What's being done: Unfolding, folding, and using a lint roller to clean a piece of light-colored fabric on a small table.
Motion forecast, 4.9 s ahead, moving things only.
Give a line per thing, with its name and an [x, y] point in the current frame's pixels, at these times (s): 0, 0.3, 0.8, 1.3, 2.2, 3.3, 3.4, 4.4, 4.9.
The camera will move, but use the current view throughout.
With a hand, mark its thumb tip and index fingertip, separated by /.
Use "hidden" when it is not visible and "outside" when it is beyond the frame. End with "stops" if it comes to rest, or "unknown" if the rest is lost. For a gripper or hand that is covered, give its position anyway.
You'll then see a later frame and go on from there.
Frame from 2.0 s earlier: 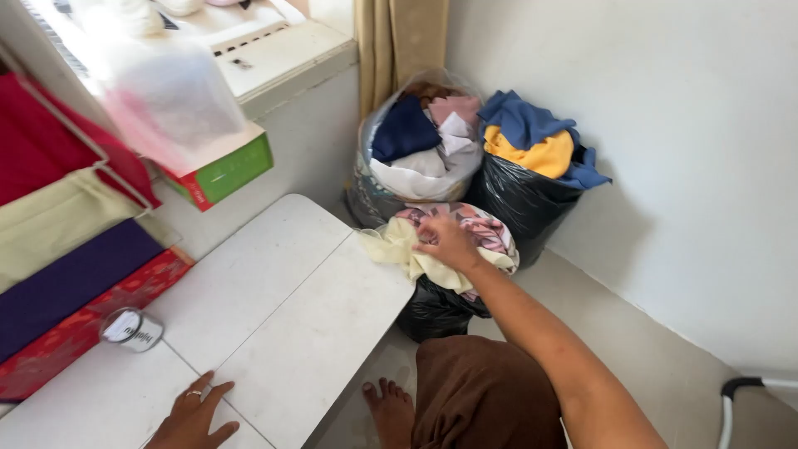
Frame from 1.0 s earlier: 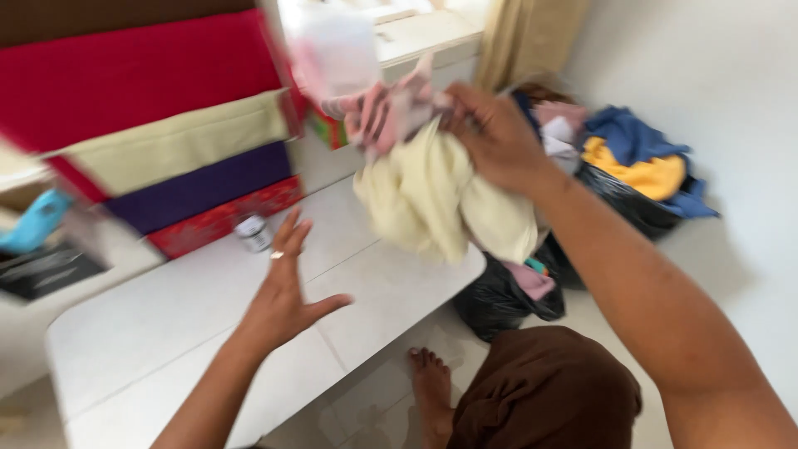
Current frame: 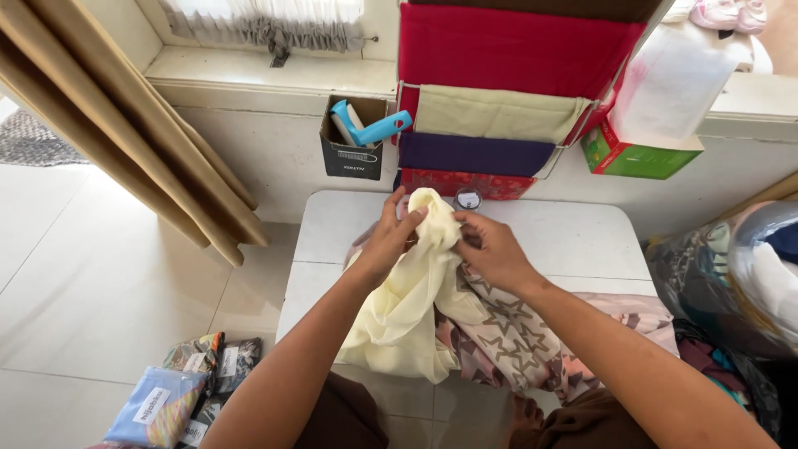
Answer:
cream fabric: [405, 293] [422, 271] [428, 246] [399, 254] [296, 263] [347, 291] [369, 294] [415, 317] [384, 293]
pink patterned scarf: [530, 339] [530, 339] [530, 339] [530, 339] [504, 321] [499, 263] [523, 258] [738, 385] [750, 371]
left hand: [424, 209]/[403, 195] [419, 215]/[426, 201] [355, 179]/[362, 179] [255, 164]/[262, 174] [107, 188]/[132, 154] [278, 196]/[277, 198] [345, 227]/[337, 227] [435, 291]/[430, 289] [498, 301]/[505, 298]
right hand: [448, 247]/[444, 223] [498, 203]/[487, 209] [586, 165]/[556, 188] [562, 213]/[579, 180] [520, 277]/[522, 285] [556, 288]/[554, 285] [592, 263]/[575, 241] [743, 356]/[753, 342] [474, 325]/[466, 269]

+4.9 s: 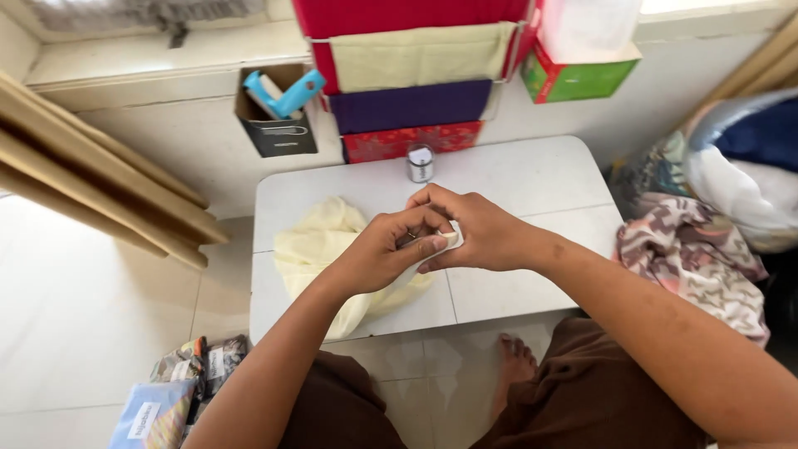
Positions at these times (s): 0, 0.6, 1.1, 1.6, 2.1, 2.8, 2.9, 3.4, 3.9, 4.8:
cream fabric: [322, 256] [331, 253] [343, 235] [364, 243] [394, 229] [457, 221] [458, 215] [416, 283] [418, 275] [423, 256]
left hand: [441, 242]/[448, 238] [267, 177]/[269, 170] [284, 180]/[273, 165] [301, 213]/[297, 205] [305, 239]/[289, 246] [233, 211]/[203, 218] [230, 199]/[215, 202] [412, 248]/[417, 250] [362, 286]/[367, 271] [321, 247]/[331, 240]
right hand: [422, 271]/[406, 216] [447, 244]/[451, 236] [527, 170]/[533, 166] [557, 144]/[550, 150] [662, 82]/[665, 84] [510, 356]/[508, 336] [509, 358]/[508, 337] [433, 281]/[435, 273] [456, 236]/[461, 245] [510, 206]/[506, 209]

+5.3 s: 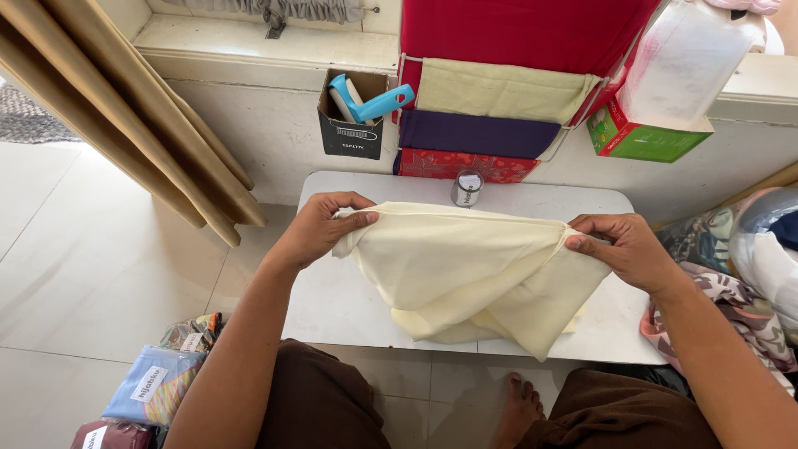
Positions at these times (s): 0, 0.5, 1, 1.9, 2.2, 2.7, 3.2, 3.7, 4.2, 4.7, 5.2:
cream fabric: [468, 268] [460, 265] [472, 273] [465, 266] [469, 268] [466, 266] [448, 257] [486, 273] [458, 274] [474, 279] [429, 302]
left hand: [375, 217]/[379, 215] [361, 191]/[357, 198] [364, 248]/[357, 236] [354, 206]/[348, 200] [356, 205]/[356, 210] [347, 191]/[350, 212] [92, 159]/[116, 167] [305, 173]/[317, 178] [461, 258]/[464, 273] [457, 260]/[452, 264] [342, 289]/[344, 275]
right hand: [571, 244]/[565, 244] [571, 239]/[565, 241] [577, 236]/[571, 239] [571, 233]/[567, 235] [573, 234]/[570, 237] [568, 237]/[562, 236] [722, 262]/[728, 251] [704, 163]/[700, 164] [465, 257]/[467, 261] [488, 226]/[471, 236] [477, 273]/[482, 299]

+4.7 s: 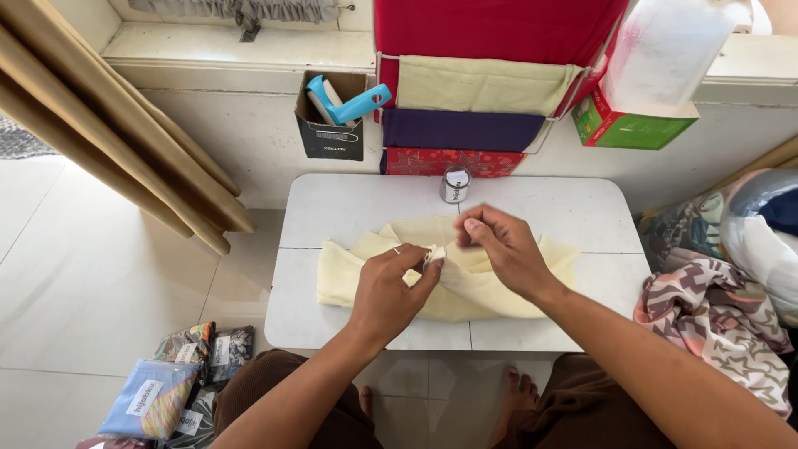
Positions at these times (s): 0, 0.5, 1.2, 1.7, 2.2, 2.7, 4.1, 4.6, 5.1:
cream fabric: [455, 277] [412, 303] [363, 226] [377, 214] [393, 178] [407, 189] [466, 329] [472, 149] [468, 291]
left hand: [437, 259]/[433, 264] [322, 297]/[322, 283] [116, 110]/[130, 133] [178, 125]/[183, 123] [118, 80]/[132, 85] [126, 56]/[138, 73] [205, 270]/[224, 273] [145, 21]/[144, 16] [223, 360]/[243, 355]
right hand: [467, 222]/[452, 233] [459, 271]/[469, 295] [574, 232]/[584, 196] [601, 180]/[614, 167] [670, 144]/[679, 112] [691, 202]/[682, 170] [761, 319]/[741, 312] unknown

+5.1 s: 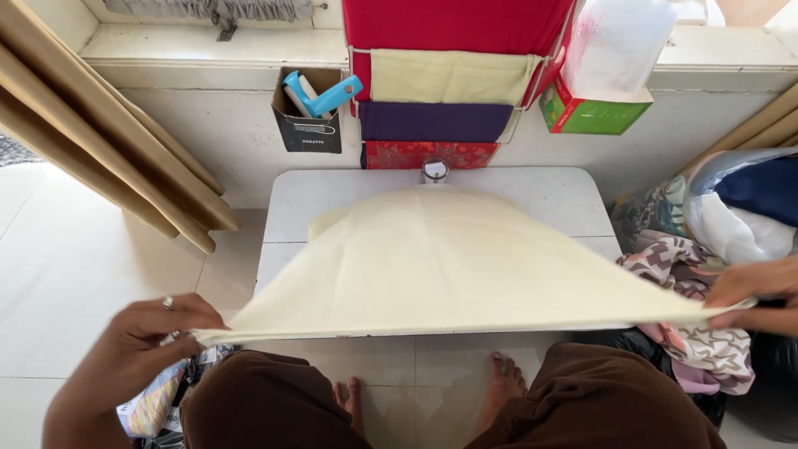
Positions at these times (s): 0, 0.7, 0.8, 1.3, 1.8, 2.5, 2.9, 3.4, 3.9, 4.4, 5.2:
cream fabric: [443, 268] [424, 270] [425, 265] [426, 266] [426, 226] [450, 243] [437, 261] [420, 260] stops
blue lint roller: [318, 97] [318, 97] [318, 97] [318, 97] [318, 97] [318, 97] [318, 97] [318, 97] [270, 83] [329, 156] [497, 210]
left hand: [204, 340]/[223, 335] [301, 217]/[300, 226] [306, 211]/[305, 215] [332, 321]/[332, 284] [276, 224]/[277, 221] [253, 225]/[265, 227] [304, 193]/[304, 196] [344, 243]/[341, 227] [358, 290]/[354, 272] [344, 286]/[348, 269] [340, 290]/[341, 259]
right hand: [707, 332]/[695, 325] [553, 227]/[548, 225] [544, 219]/[541, 212] [528, 311]/[537, 277] [582, 239]/[581, 225] [663, 217]/[654, 211] [578, 190]/[573, 188] [482, 216]/[483, 205] [331, 97]/[303, 87] [388, 166]/[382, 142] [522, 225]/[513, 205]

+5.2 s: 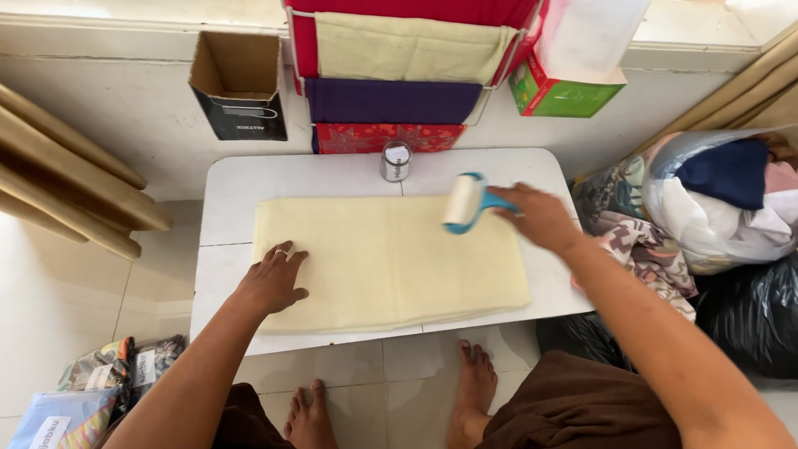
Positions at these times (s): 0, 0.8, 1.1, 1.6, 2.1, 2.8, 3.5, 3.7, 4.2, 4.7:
blue lint roller: [474, 202] [485, 257] [510, 265] [488, 270] [527, 256] [320, 293] [353, 284] [433, 273] [544, 260] [401, 253]
left hand: [302, 293]/[301, 257] [301, 310]/[308, 259] [297, 315]/[305, 258] [306, 315]/[304, 279] [286, 288]/[279, 255] [224, 266]/[235, 255] [276, 308]/[288, 303] [289, 314]/[293, 305] [288, 308]/[288, 296] [275, 323]/[278, 309]
right hand: [497, 214]/[486, 193] [514, 262]/[499, 240] [538, 269]/[521, 252] [520, 279]/[506, 259] [563, 272]/[542, 249] [348, 299]/[332, 280] [381, 289]/[364, 273] [463, 279]/[449, 261] [574, 263]/[554, 247] [423, 259]/[413, 241]

